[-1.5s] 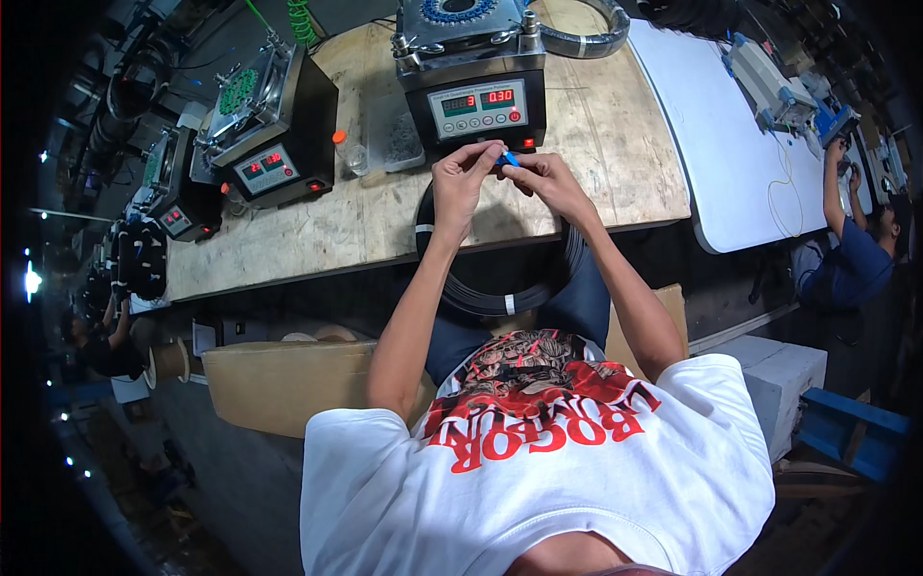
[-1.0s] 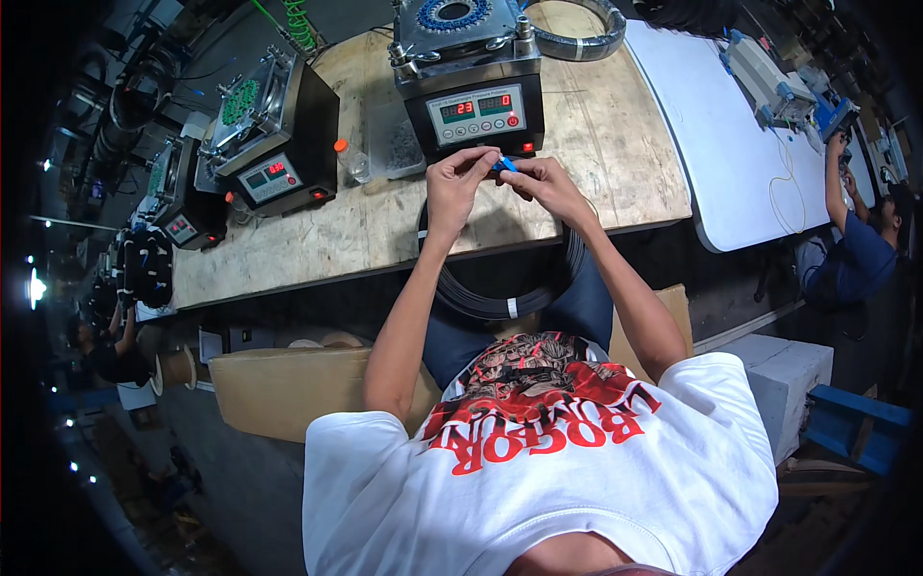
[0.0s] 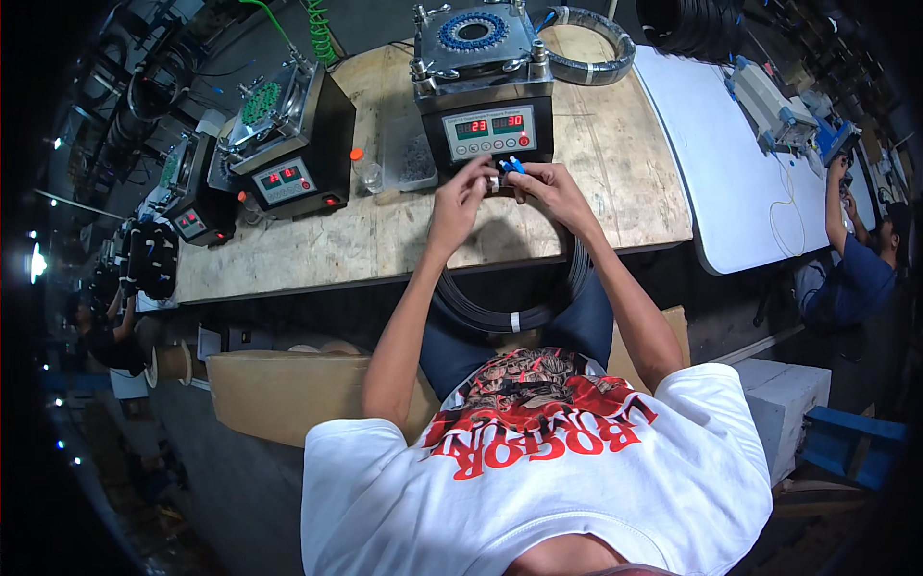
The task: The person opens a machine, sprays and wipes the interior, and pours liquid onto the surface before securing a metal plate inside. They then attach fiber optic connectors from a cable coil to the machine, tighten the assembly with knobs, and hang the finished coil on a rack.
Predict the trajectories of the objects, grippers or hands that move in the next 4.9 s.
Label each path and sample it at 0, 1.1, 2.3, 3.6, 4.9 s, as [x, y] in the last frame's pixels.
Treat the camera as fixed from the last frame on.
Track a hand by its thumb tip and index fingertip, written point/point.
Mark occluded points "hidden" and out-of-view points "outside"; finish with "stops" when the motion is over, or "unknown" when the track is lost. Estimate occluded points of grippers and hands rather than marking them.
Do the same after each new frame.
black fiber cable coil with white tape and blue connectors: [509, 256] [510, 251] [509, 251] [507, 254] [538, 227]
left hand: [488, 182]/[491, 161] [511, 205]/[519, 210] [499, 199]/[503, 203] [473, 209]/[467, 204] [488, 218]/[484, 191]
right hand: [512, 178]/[505, 187] [519, 252]/[502, 242] [520, 203]/[524, 192] [540, 204]/[546, 199] [592, 216]/[596, 186]

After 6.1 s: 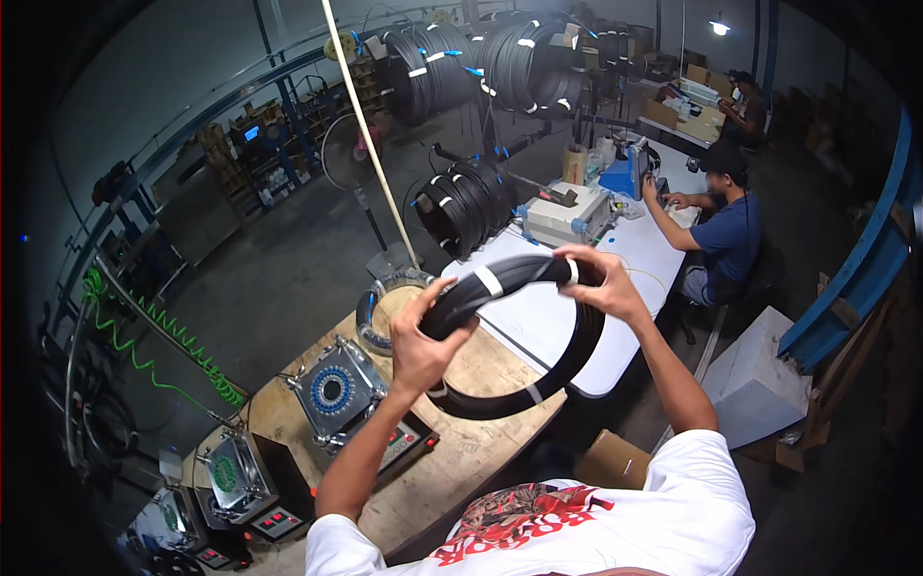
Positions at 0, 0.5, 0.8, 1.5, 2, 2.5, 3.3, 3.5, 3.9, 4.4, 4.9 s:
black fiber cable coil with white tape and blue connectors: [511, 337] [559, 145] [560, 72] [532, 68] [530, 69] [532, 74] [534, 74] [528, 67] stops
left hand: [476, 331]/[457, 287] [541, 100]/[528, 77] [549, 36]/[534, 23] [528, 38]/[531, 17] [528, 34]/[543, 15] [537, 37]/[553, 18] [544, 49]/[554, 26] [540, 69]/[544, 45] [488, 236]/[502, 191] [246, 450]/[239, 412] [245, 548]/[234, 524]
right hand: [561, 302]/[556, 263] [600, 97]/[597, 77] [591, 31]/[587, 20] [561, 44]/[561, 22] [576, 36]/[568, 23] [558, 46]/[564, 28] [564, 50]/[566, 26] [576, 56]/[577, 37] [539, 109]/[529, 92] [288, 342]/[265, 340] [248, 444]/[233, 452]

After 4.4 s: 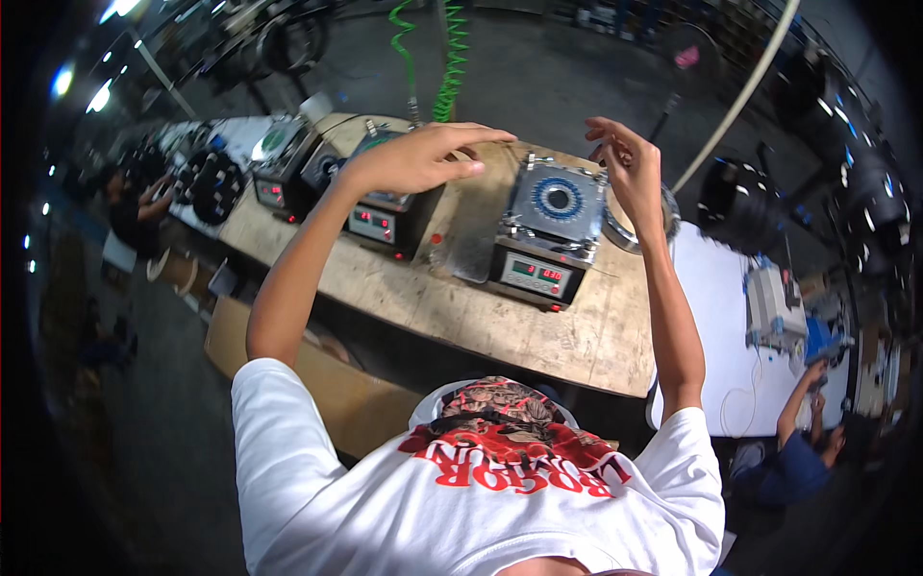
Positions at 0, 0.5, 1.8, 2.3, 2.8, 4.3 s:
black fiber cable coil with white tape and blue connectors: [213, 180] [213, 180] [213, 180] [209, 181] [177, 169] [254, 168]
left hand: [484, 169]/[511, 139] [343, 223]/[358, 197] [209, 184]/[208, 177] [219, 182]/[214, 180] [164, 153]/[160, 149] [212, 163]/[204, 140]
right hand: [609, 147]/[593, 124] [462, 161]/[438, 152] [228, 177]/[223, 178] [228, 169]/[225, 168] [228, 154]/[228, 153] [241, 129]/[262, 129]

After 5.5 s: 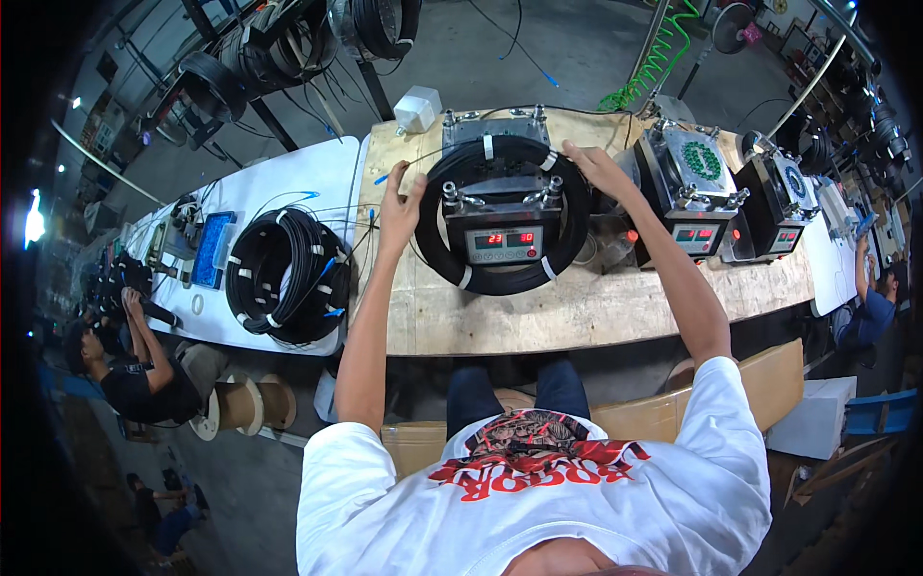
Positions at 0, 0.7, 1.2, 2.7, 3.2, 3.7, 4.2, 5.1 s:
black fiber cable coil with white tape and blue connectors: [500, 215] [511, 250] [523, 292] [504, 252] [512, 253] [503, 246] [500, 238] [502, 235]
left hand: [424, 176]/[406, 164] [400, 191]/[405, 185] [420, 210]/[424, 192] [525, 194]/[527, 180] [529, 217]/[530, 207] [522, 229]/[522, 219] [496, 210]/[502, 200] [488, 215]/[494, 204]
right hand: [564, 151]/[566, 168] [640, 208]/[636, 197] [694, 292]/[683, 284] [538, 192]/[529, 173] [549, 212]/[550, 207] [539, 230]/[547, 226] [580, 198]/[580, 191] [552, 208]/[555, 204]

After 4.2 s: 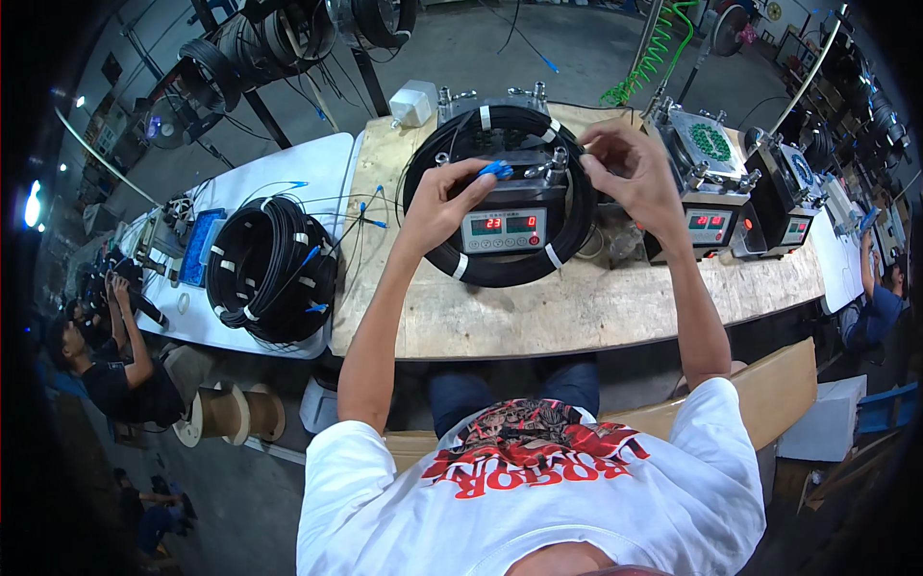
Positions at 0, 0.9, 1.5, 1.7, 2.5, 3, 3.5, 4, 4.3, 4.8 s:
left hand: [493, 180]/[499, 173] [484, 188]/[491, 179] [452, 173]/[463, 168] [406, 162]/[419, 157] [393, 162]/[409, 155] [459, 160]/[468, 156] [503, 179]/[503, 149] [498, 186]/[485, 176] [489, 188]/[484, 178] [484, 188]/[482, 182]
right hand: [587, 162]/[587, 154] [555, 176]/[559, 173] [580, 201]/[578, 191] [658, 228]/[657, 223] [739, 235]/[740, 230] [769, 194]/[772, 189] [521, 170]/[517, 150] [505, 191]/[513, 175] [501, 201]/[511, 179] [499, 202]/[507, 177]

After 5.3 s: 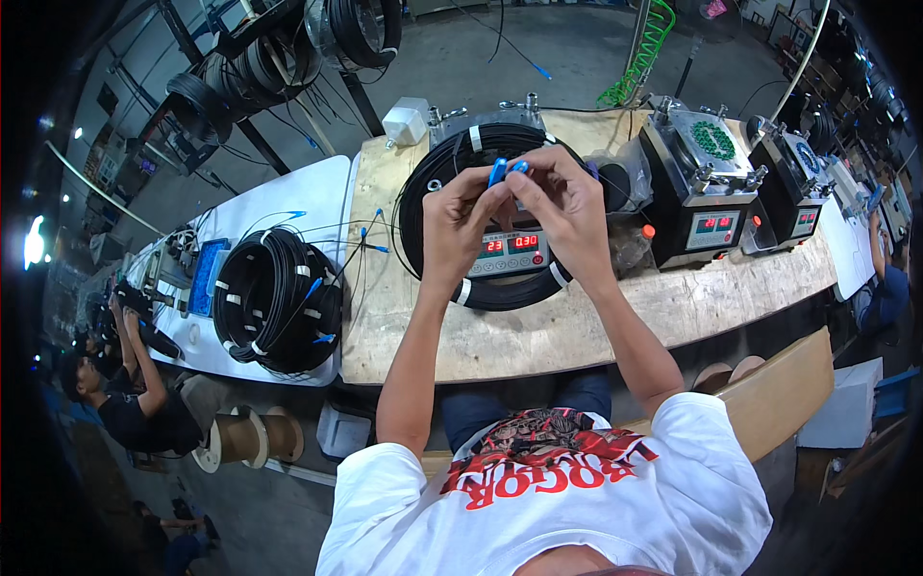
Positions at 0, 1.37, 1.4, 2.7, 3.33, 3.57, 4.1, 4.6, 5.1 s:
left hand: [505, 187]/[509, 185] [520, 188]/[521, 187] [520, 189]/[521, 188] [504, 225]/[510, 211] [511, 227]/[514, 210] [520, 220]/[522, 210] [517, 208]/[527, 199] [518, 204]/[527, 196] [525, 205]/[529, 190]
right hand: [512, 184]/[514, 173] [537, 178]/[530, 152] [538, 176]/[531, 153] [512, 230]/[512, 204] [515, 229]/[517, 208] [520, 211]/[521, 200] [555, 146]/[551, 121] [543, 192]/[534, 163] [538, 200]/[536, 173]

